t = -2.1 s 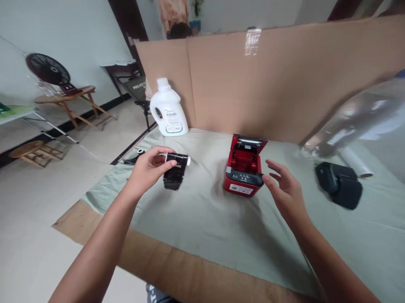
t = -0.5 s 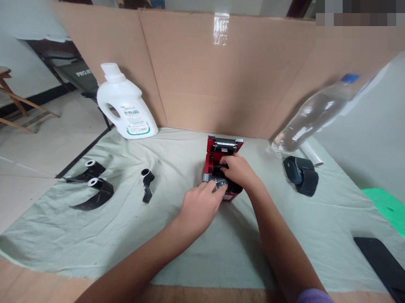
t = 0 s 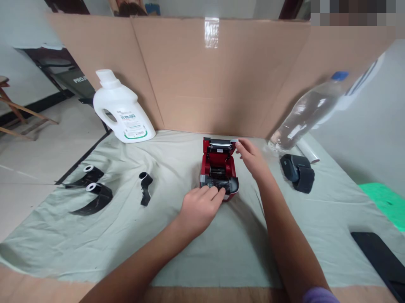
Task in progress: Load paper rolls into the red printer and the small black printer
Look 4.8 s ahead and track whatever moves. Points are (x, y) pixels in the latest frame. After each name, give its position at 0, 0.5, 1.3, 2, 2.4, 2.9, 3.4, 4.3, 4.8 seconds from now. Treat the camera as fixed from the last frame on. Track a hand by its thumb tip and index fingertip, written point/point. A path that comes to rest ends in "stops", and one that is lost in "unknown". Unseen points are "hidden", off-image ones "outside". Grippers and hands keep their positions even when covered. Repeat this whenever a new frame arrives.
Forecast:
red printer with black lid: (219, 171) (219, 173) (219, 176) (218, 176) (220, 176) (153, 140) (131, 148) stops
black paper roll with glossy tail: (218, 176) (219, 184) (219, 178) (219, 178) hidden hidden hidden hidden hidden
thin black paper roll with crinkled tail: (145, 183) (145, 183) (145, 183) (145, 183) (145, 183) (145, 183) (145, 183) (145, 179) (122, 192)
left hand: (217, 193)/(222, 191) (221, 194)/(222, 190) (203, 170)/(203, 169) (204, 174)/(203, 170) (206, 176)/(207, 165) (134, 140)/(142, 135) (115, 147)/(119, 147) (147, 181)/(146, 172) (125, 188)/(123, 179)
right hand: (237, 141)/(236, 143) (234, 170)/(234, 158) (235, 171)/(231, 160) (233, 174)/(230, 161) (228, 194)/(231, 168) (152, 159)/(158, 128) (130, 162)/(132, 142) (308, 155)/(318, 155) (286, 159)/(302, 161)

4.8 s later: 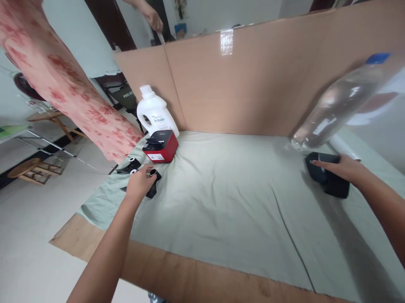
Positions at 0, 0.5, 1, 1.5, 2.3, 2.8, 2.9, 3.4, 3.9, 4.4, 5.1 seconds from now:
small black printer: (327, 173) (265, 174) (228, 180) (228, 179) (229, 178) (230, 177) (230, 177) (229, 179) (229, 181) (229, 180) (229, 175)
black paper roll with long matte tail: hidden hidden (235, 198) (232, 191) (231, 192) (232, 192) (232, 192) (232, 192) (232, 192) (232, 192) (227, 177)
left hand: (155, 175)/(154, 168) (224, 204)/(230, 192) (226, 226)/(233, 208) (212, 198)/(220, 201) (212, 181)/(220, 171) (213, 183)/(219, 172) (213, 183)/(219, 171) (213, 184)/(220, 172) (213, 181)/(218, 175) (214, 178)/(219, 167) (226, 174)/(227, 172)
right hand: (312, 159)/(335, 161) (251, 167)/(266, 158) (217, 172)/(233, 165) (238, 167)/(245, 158) (240, 176)/(239, 165) (238, 176)/(241, 166) (238, 176)/(241, 166) (237, 179)/(240, 169) stops

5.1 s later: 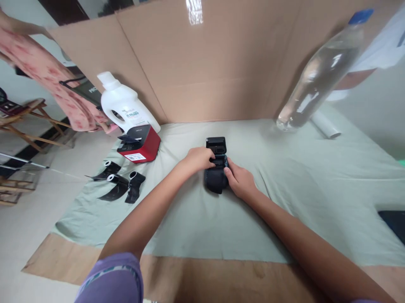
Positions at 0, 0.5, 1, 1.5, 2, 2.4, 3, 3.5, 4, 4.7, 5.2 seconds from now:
black paper roll with glossy tail: (117, 183) (117, 183) (117, 183) (117, 183) (116, 182) (118, 182) (174, 169) (215, 158) (218, 163) (218, 168) (220, 182)
black paper roll with long matte tail: (216, 167) (206, 155) (91, 217) (107, 205) (114, 205) stops
left hand: (213, 165)/(215, 162) (198, 156)/(203, 153) (85, 208)/(92, 204) (113, 201)/(114, 194) (110, 175)/(109, 171) (116, 179)/(115, 177) (163, 173)/(165, 160) (201, 158)/(202, 154) (216, 183)/(212, 179) (219, 184)/(220, 183) (220, 187)/(224, 188)
right hand: (226, 167)/(227, 158) (227, 166)/(226, 158) (228, 166)/(226, 157) (228, 165)/(226, 157) (227, 165)/(226, 158) (228, 166)/(227, 158) (222, 155)/(220, 156) (218, 155)/(216, 152) (222, 158)/(217, 153) (220, 150)/(223, 142) (220, 165)/(217, 158)

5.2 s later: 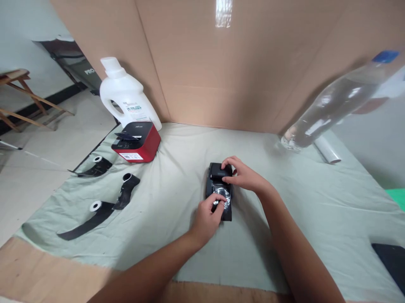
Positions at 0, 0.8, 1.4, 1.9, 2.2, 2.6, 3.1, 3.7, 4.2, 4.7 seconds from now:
red printer with black lid: (137, 143) (137, 143) (137, 143) (137, 143) (137, 143) (137, 143) (137, 143) (143, 142) (225, 164) (227, 168)
small black printer: (219, 183) (219, 184) (219, 184) (292, 171) (314, 173) stops
black paper roll with glossy tail: (221, 195) (222, 197) (219, 195) (290, 180) (314, 181) (320, 180) hidden hidden hidden hidden
left hand: (222, 203)/(226, 204) (223, 203)/(227, 204) (213, 174)/(211, 168) (286, 163)/(278, 154) (311, 164)/(307, 160) (315, 165)/(308, 158) (125, 130)/(124, 124) (128, 142)/(134, 141) (209, 166)/(209, 160) (215, 176)/(209, 162)
right hand: (225, 179)/(222, 171) (224, 177)/(220, 166) (235, 200)/(226, 178) (301, 190)/(302, 171) (323, 188)/(322, 171) (331, 188)/(327, 174) (225, 170)/(219, 161) (139, 156)/(155, 132) (222, 184)/(242, 160) (226, 187)/(244, 165)

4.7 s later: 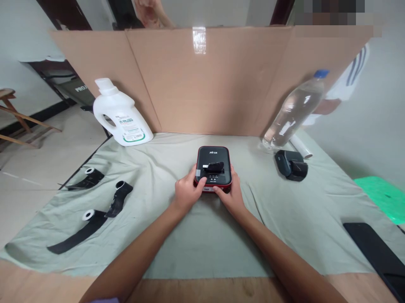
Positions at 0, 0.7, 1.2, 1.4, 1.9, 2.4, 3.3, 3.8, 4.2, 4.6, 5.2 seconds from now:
black paper roll with glossy tail: hidden hidden hidden hidden hidden hidden (212, 172) (204, 163) (83, 176) (74, 202) (77, 200)
left hand: (203, 177)/(198, 164) (203, 181)/(196, 166) (203, 183)/(196, 169) (203, 184)/(199, 174) (203, 182)/(200, 177) (207, 185)/(198, 162) (212, 163)/(216, 163) (203, 162)/(207, 155) (83, 166)/(77, 161) (83, 197)/(87, 188) (99, 216)/(98, 210)

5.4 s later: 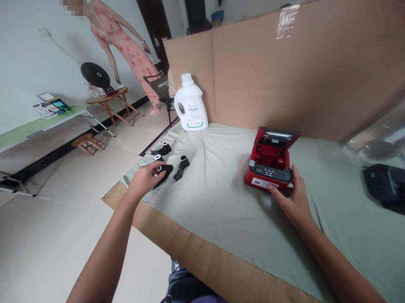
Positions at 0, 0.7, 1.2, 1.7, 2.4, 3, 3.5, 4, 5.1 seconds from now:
red printer with black lid: (271, 164) (268, 162) (268, 162) (268, 162) (270, 163) (270, 165) (270, 167) (270, 167) (253, 157)
black paper roll with long matte tail: (163, 172) (287, 145) (275, 161) (278, 163) (283, 164) (284, 158) (284, 158) (278, 151) (234, 157)
left hand: (166, 171)/(166, 165) (280, 156)/(265, 141) (279, 183)/(279, 175) (278, 183)/(278, 174) (272, 168)/(276, 168) (256, 160)/(253, 155) (256, 159)/(253, 156) (260, 159)/(254, 149) (244, 155)/(250, 159)
right hand: (269, 184)/(293, 163) (287, 150)/(278, 146) (276, 162)/(269, 159) (303, 138)/(298, 142) (290, 164)/(289, 155) (287, 169)/(287, 155) (287, 169)/(284, 158) (293, 178)/(285, 166) (247, 172)/(260, 159)

